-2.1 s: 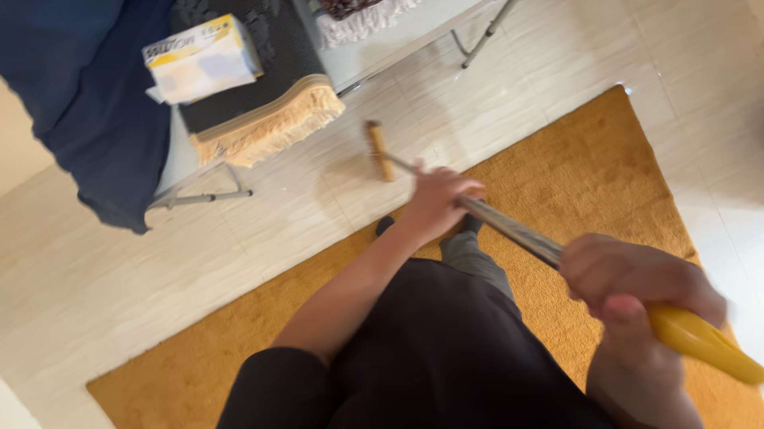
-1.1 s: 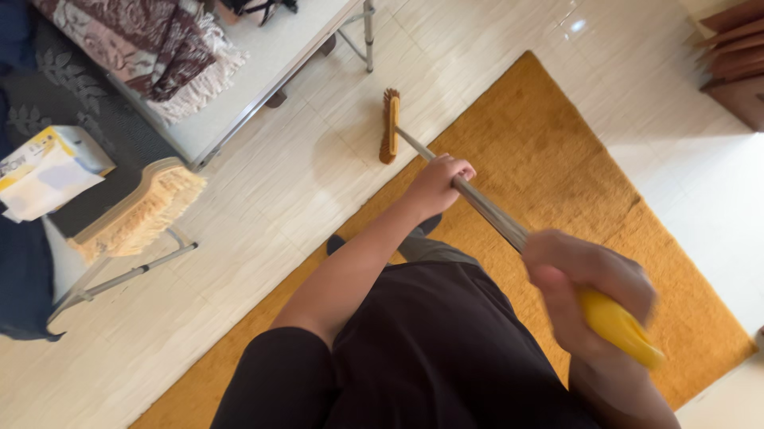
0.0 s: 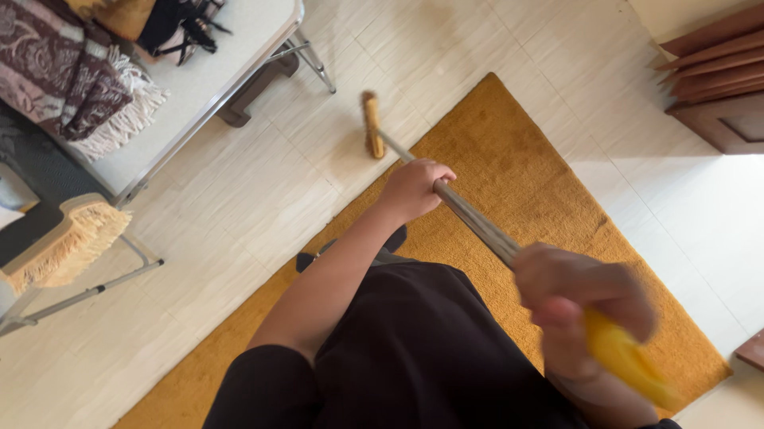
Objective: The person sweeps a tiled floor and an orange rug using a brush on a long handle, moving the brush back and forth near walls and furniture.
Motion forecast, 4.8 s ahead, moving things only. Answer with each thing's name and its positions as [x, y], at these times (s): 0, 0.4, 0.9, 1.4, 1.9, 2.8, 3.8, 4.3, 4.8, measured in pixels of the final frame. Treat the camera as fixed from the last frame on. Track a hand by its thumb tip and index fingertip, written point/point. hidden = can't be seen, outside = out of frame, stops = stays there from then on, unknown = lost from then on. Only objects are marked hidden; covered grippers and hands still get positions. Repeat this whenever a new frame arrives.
long-handled brush with yellow grip: [454, 200] [413, 211] [436, 179] [468, 160] [393, 135] [408, 85] [395, 23] [372, 45] [401, 12]
left hand: [452, 187]/[452, 184] [406, 207]/[394, 215] [441, 160]/[434, 171] [463, 163]/[442, 168] [402, 140]/[390, 151] [425, 116]/[405, 120] [431, 51]/[407, 63] [381, 97]/[361, 94] [427, 41]/[403, 48]
right hand: [546, 294]/[554, 286] [540, 227]/[528, 226] [454, 267]/[479, 253] [577, 298]/[633, 253] [398, 146]/[424, 136] [400, 95]/[478, 73] outside outside outside/[334, 27]

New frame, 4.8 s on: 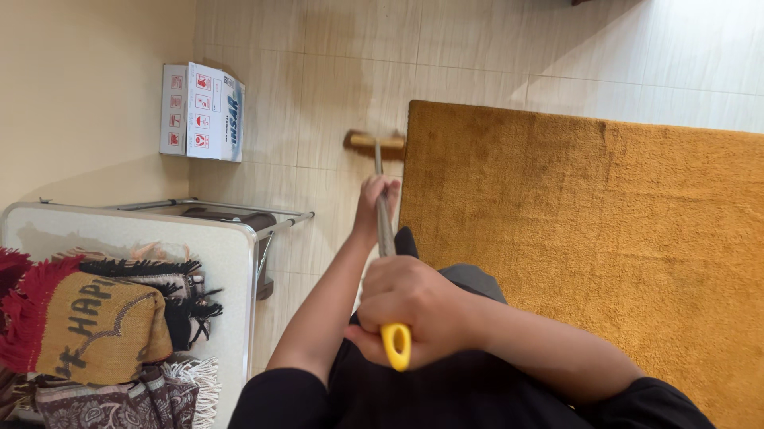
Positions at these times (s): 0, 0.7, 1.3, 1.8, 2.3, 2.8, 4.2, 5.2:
long-handled brush with yellow grip: [383, 214] [403, 231] [397, 241] [398, 184] [409, 212] [399, 255] [399, 255] [415, 205]
left hand: [399, 183]/[387, 197] [421, 207]/[397, 221] [411, 217]/[397, 234] [410, 146]/[399, 165] [425, 183]/[403, 198] [411, 240]/[395, 256] [405, 223]/[407, 221] [400, 188]/[391, 194]
right hand: [355, 336]/[395, 331] [418, 395]/[434, 371] [383, 322]/[418, 320] [374, 277]/[410, 279] [399, 335]/[438, 330] [404, 328]/[439, 322] [409, 335]/[411, 308] [496, 197]/[496, 178]

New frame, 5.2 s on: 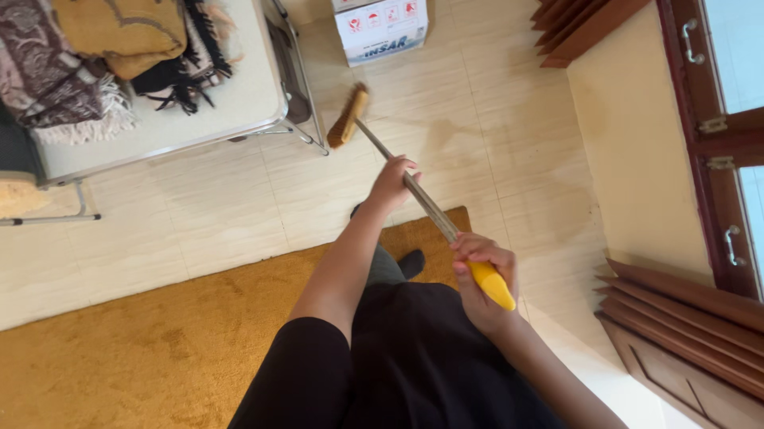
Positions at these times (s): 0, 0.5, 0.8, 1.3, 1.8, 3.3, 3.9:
long-handled brush with yellow grip: [417, 192] [486, 216] [442, 185] [421, 187] [480, 183] [494, 193] [430, 162]
left hand: [423, 173]/[414, 167] [484, 221]/[486, 216] [446, 184]/[441, 179] [430, 182]/[422, 184] [485, 189]/[458, 192] [493, 189]/[480, 196] [435, 165]/[424, 149]
right hand: [457, 264]/[477, 258] [576, 321]/[603, 318] [513, 281]/[529, 279] [438, 244]/[452, 263] [547, 274]/[542, 291] [565, 221]/[574, 220] [506, 204]/[509, 221]

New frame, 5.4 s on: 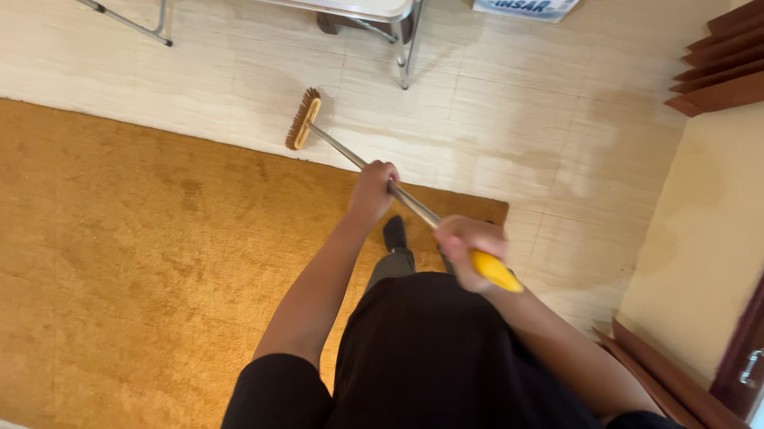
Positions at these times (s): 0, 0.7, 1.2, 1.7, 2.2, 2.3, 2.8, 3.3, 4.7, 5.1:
long-handled brush with yellow grip: [402, 197] [458, 211] [331, 163] [369, 164] [508, 179] [525, 187] [429, 180] [518, 181] [509, 156] [531, 166]
left hand: [391, 184]/[395, 182] [479, 205]/[488, 201] [341, 156]/[344, 157] [398, 153]/[396, 162] [523, 179]/[521, 183] [534, 191]/[528, 195] [431, 178]/[424, 188] [534, 175]/[529, 181] [523, 152]/[515, 157] [526, 164]/[508, 176]
right hand: [452, 236]/[459, 257] [430, 287]/[453, 312] [356, 203]/[368, 219] [345, 208]/[377, 223] [462, 258]/[506, 266] [540, 292]/[575, 294] [465, 207]/[474, 224] [497, 224]/[524, 241] [484, 190]/[512, 210] [622, 246]/[625, 240]

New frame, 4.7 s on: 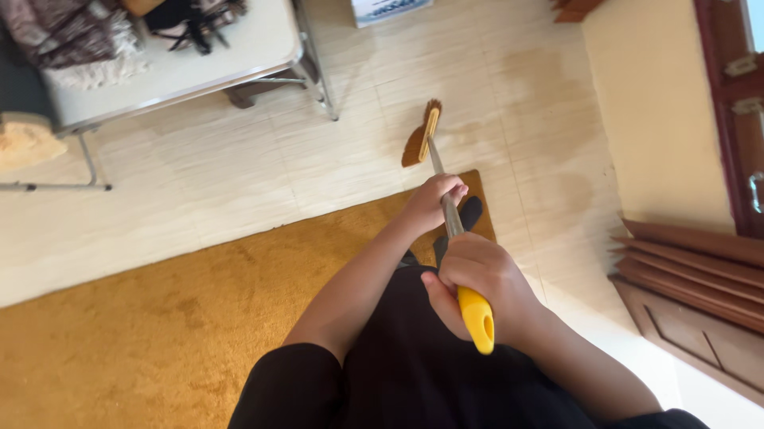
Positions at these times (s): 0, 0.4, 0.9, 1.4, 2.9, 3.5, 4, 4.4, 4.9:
long-handled brush with yellow grip: [450, 212] [472, 220] [487, 217] [532, 200] [573, 190] [538, 161] [571, 160] [650, 156] [531, 126]
left hand: [466, 190]/[461, 194] [472, 202]/[460, 215] [491, 200]/[480, 212] [534, 186]/[526, 195] [573, 185]/[560, 194] [522, 159]/[502, 173] [571, 161]/[549, 168] [637, 166]/[598, 165] [517, 130]/[499, 131]
right hand: [430, 277]/[460, 293] [562, 315]/[564, 303] [519, 251]/[546, 263] [527, 270]/[562, 273] [613, 209]/[639, 221] [663, 188]/[660, 190] [611, 175]/[630, 192] outside [609, 146]/[608, 156]

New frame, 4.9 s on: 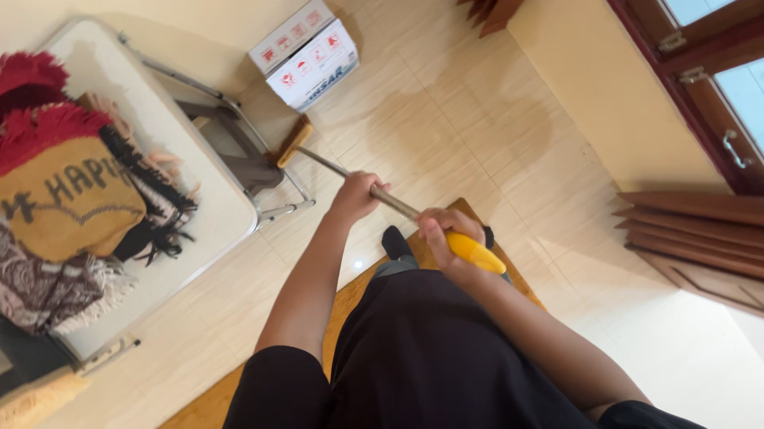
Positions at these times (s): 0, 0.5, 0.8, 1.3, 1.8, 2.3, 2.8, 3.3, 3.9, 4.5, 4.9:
long-handled brush with yellow grip: [387, 199] [498, 213] [522, 231] [461, 232] [509, 211] [507, 231] [460, 210] [493, 193] [483, 225] [512, 227] [538, 238]
left hand: [394, 188]/[381, 193] [512, 196]/[493, 203] [527, 227]/[495, 226] [459, 224]/[437, 235] [521, 195]/[501, 200] [502, 230]/[474, 234] [459, 202]/[440, 218] [508, 176]/[484, 187] [484, 220]/[455, 230] [510, 212]/[484, 223] [542, 222]/[524, 222]
right hand: [431, 220]/[437, 228] [509, 271]/[537, 296] [603, 362]/[621, 381] [536, 269]/[546, 272] [469, 300]/[500, 298] [623, 333]/[625, 331] [514, 225]/[524, 227] [479, 256]/[506, 248] [577, 311]/[587, 302] [576, 270]/[601, 266] [560, 327]/[596, 317]

